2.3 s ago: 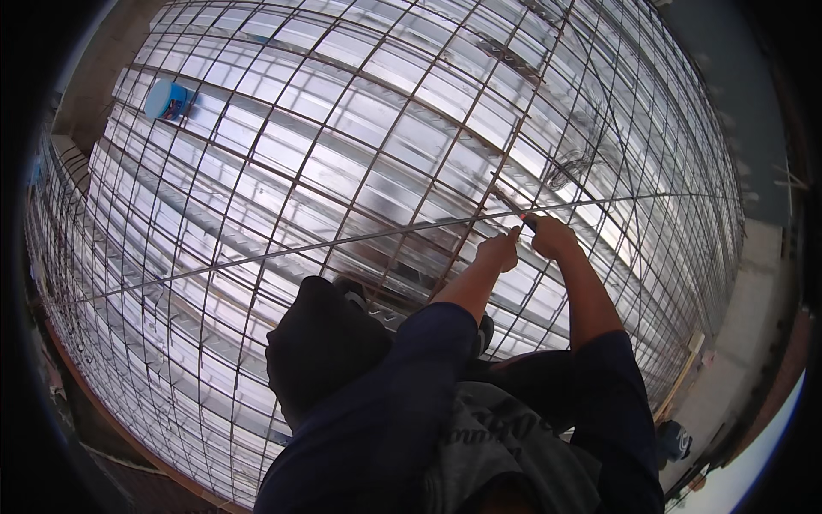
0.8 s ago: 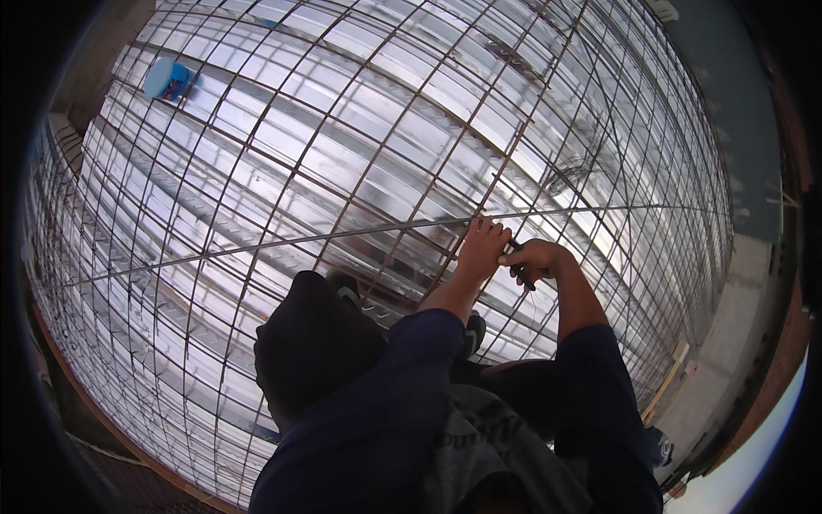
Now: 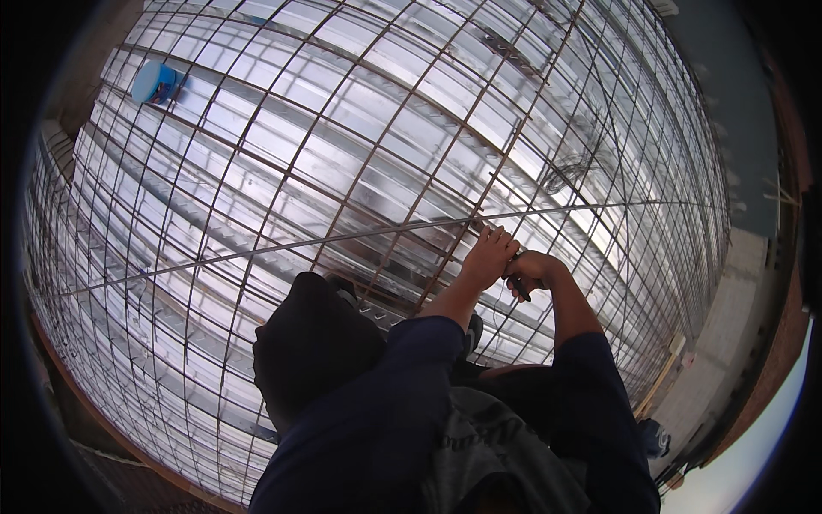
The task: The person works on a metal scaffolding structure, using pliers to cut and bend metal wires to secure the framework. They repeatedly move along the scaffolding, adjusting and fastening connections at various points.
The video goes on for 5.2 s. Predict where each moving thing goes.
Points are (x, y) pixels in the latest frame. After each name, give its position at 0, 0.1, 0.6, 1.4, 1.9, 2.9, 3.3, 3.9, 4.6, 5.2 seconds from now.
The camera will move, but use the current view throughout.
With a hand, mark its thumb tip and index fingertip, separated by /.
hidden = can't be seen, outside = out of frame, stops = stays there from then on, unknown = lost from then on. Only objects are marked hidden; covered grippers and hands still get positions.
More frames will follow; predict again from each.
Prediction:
black-handled pliers: (503, 248) (503, 249) (500, 222) (509, 232) (507, 239) (508, 231) (504, 255) (502, 244) (507, 234) (503, 247)
left hand: (505, 259)/(514, 241) (506, 257)/(511, 242) (513, 232)/(513, 224) (511, 242)/(518, 230) (507, 249)/(518, 230) (517, 239)/(519, 231) (508, 263)/(518, 245) (512, 254)/(519, 243) (514, 245)/(516, 234) (509, 258)/(516, 243)
right hand: (506, 273)/(510, 282) (504, 269)/(514, 274) (512, 270)/(526, 219) (529, 242)/(533, 240) (527, 254)/(530, 253) (533, 238)/(536, 238) (506, 277)/(512, 282) (521, 266)/(528, 261) (525, 256)/(535, 243) (511, 282)/(521, 263)

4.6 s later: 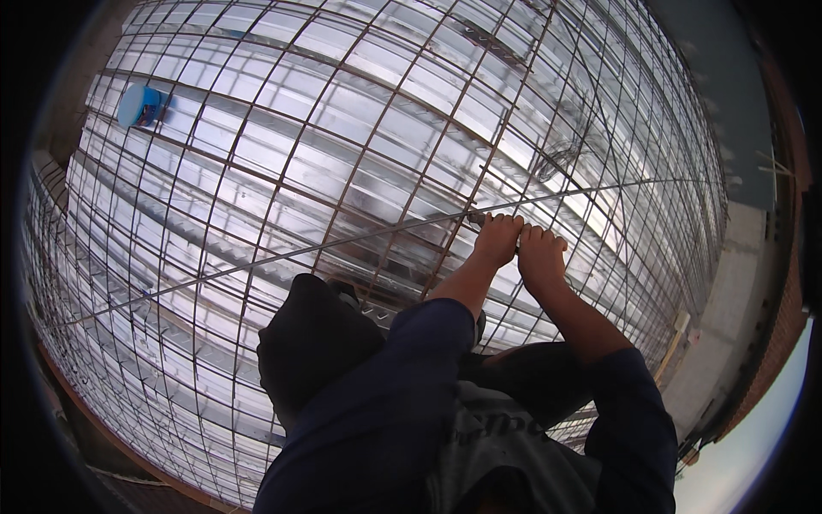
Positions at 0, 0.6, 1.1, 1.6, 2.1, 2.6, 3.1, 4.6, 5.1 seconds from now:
black-handled pliers: (506, 229) (503, 241) (507, 247) (530, 230) (550, 84) (452, 36) (391, 12) (447, 212) (447, 212)
thin tie wire: hidden hidden hidden hidden (569, 156) (478, 138) (455, 120) (547, 169) (534, 163)
left hand: (513, 239)/(515, 228) (509, 252)/(515, 237) (515, 258)/(520, 241) (513, 227)/(489, 222) (513, 19)/(532, 48) outside/(429, 4) outside (560, 190)/(555, 160) (527, 162)/(515, 161)
right hand: (525, 249)/(534, 236) (512, 276)/(521, 256) (521, 264)/(523, 270) (557, 252)/(551, 245) (576, 171)/(565, 160) (503, 212)/(485, 207) (510, 200)/(498, 222) (546, 185)/(542, 186) (551, 178)/(540, 172)

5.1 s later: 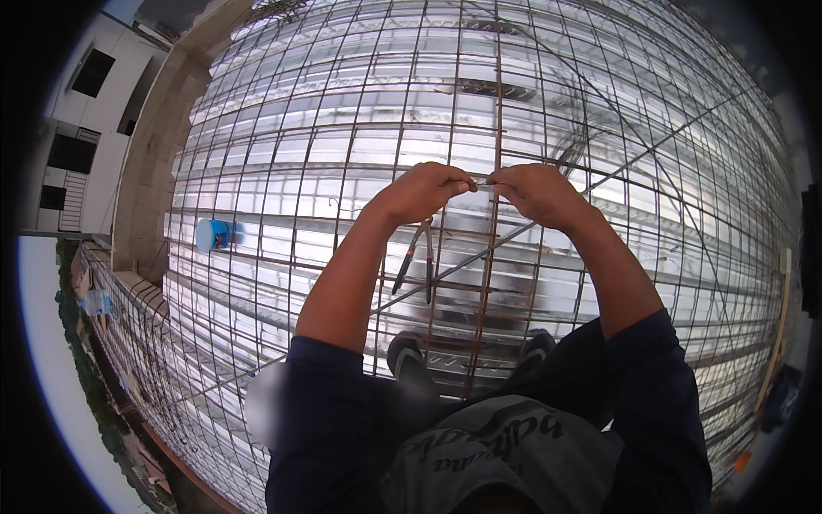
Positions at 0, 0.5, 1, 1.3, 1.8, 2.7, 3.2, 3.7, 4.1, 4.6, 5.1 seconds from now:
thin tie wire: (480, 181) (484, 194) (477, 201) (489, 185) (493, 198) (487, 184) (490, 176) (480, 172) (466, 128) (485, 166) (485, 178)
left hand: (467, 185)/(468, 188) (473, 199)/(469, 204) (451, 203)/(448, 207) (456, 194)/(453, 196) (468, 215)/(464, 223) (472, 189)/(468, 195) (476, 186)/(473, 193) (461, 176)/(453, 176) (444, 141)/(443, 153) (474, 173)/(472, 179) (477, 181)/(472, 188)
right hand: (499, 186)/(496, 185) (500, 194)/(496, 181) (525, 183)/(525, 177) (531, 189)/(536, 184) (527, 166)/(530, 171) (507, 186)/(508, 185) (510, 181)/(511, 181) (507, 181)/(510, 174) (505, 190)/(505, 192) (504, 176)/(500, 161) (500, 185)/(502, 174)

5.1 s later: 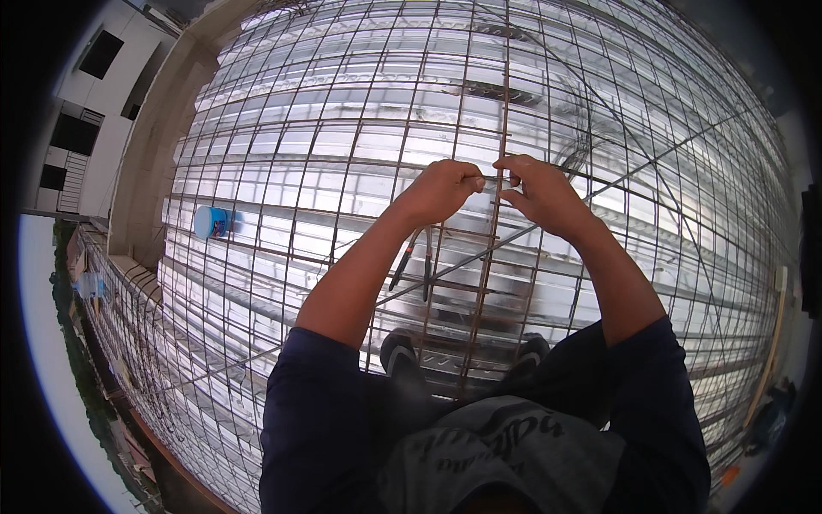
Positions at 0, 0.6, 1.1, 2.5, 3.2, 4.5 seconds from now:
thin tie wire: (489, 177) (491, 193) (487, 190) (445, 183) (417, 317) (396, 310)
left hand: (482, 180)/(476, 187) (474, 192)/(475, 192) (463, 193)/(459, 196) (402, 188)/(400, 173) (381, 309)/(381, 307) (385, 308)/(386, 303)
right hand: (504, 186)/(506, 175) (505, 191)/(507, 209) (516, 186)/(515, 191) (495, 188)/(494, 185) (464, 313)/(470, 316) (409, 317)/(410, 316)

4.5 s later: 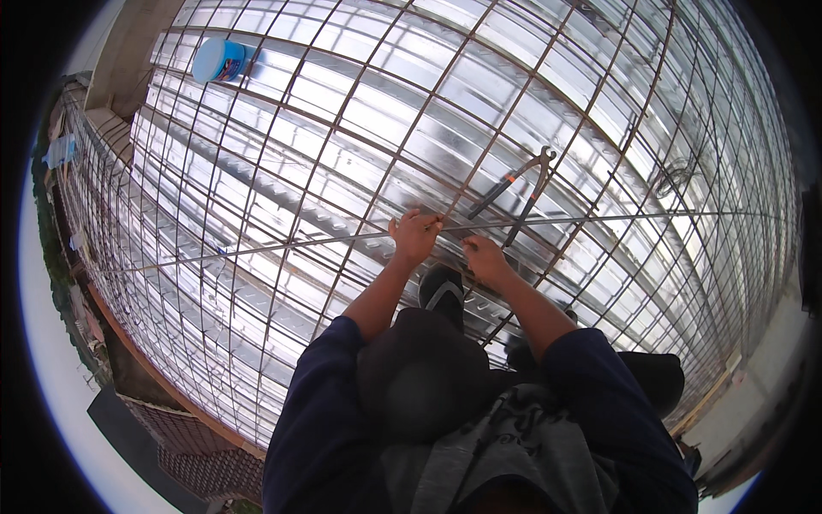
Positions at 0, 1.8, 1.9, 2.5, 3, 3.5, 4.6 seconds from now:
black-handled pliers: (520, 188) (520, 188) (520, 188) (516, 187) (494, 156) (579, 163) (504, 239)
left hand: (438, 227)/(439, 221) (445, 233)/(446, 223) (445, 232)/(446, 223) (436, 237)/(439, 223) (462, 194)/(439, 150) (565, 142)/(559, 138) (468, 237)/(474, 248)
right hand: (466, 249)/(464, 246) (458, 241)/(463, 240) (454, 242)/(459, 241) (511, 189)/(537, 193) (499, 177)/(504, 180) (567, 215)/(585, 191) (513, 253)/(510, 237)

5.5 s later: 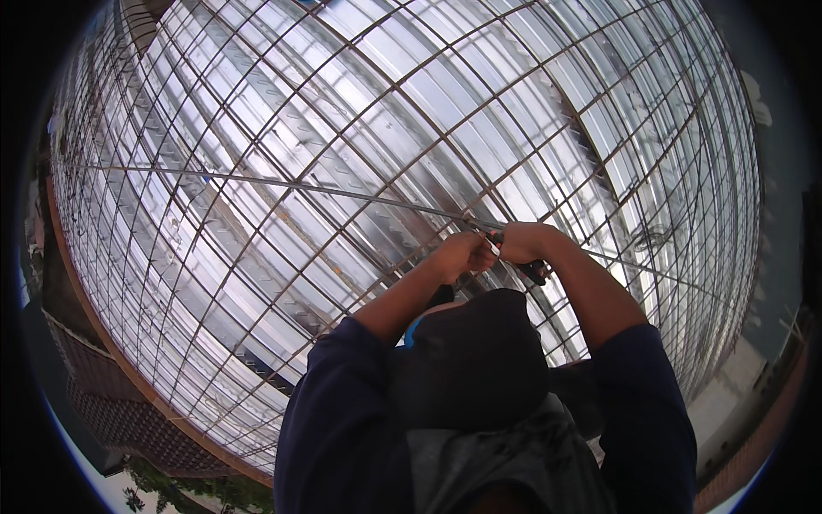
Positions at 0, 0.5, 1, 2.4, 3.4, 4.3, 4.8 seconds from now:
left hand: (482, 234)/(489, 247) (493, 254)/(498, 236) (502, 245)/(507, 234) (497, 265)/(505, 259) (512, 249)/(522, 237) (502, 266)/(518, 258) (505, 264)/(515, 249)
right hand: (507, 258)/(514, 257) (494, 270)/(506, 279) (510, 249)/(520, 240) (521, 269)/(523, 266) (527, 250)/(531, 245) (509, 282)/(530, 266) (511, 285)/(515, 295)

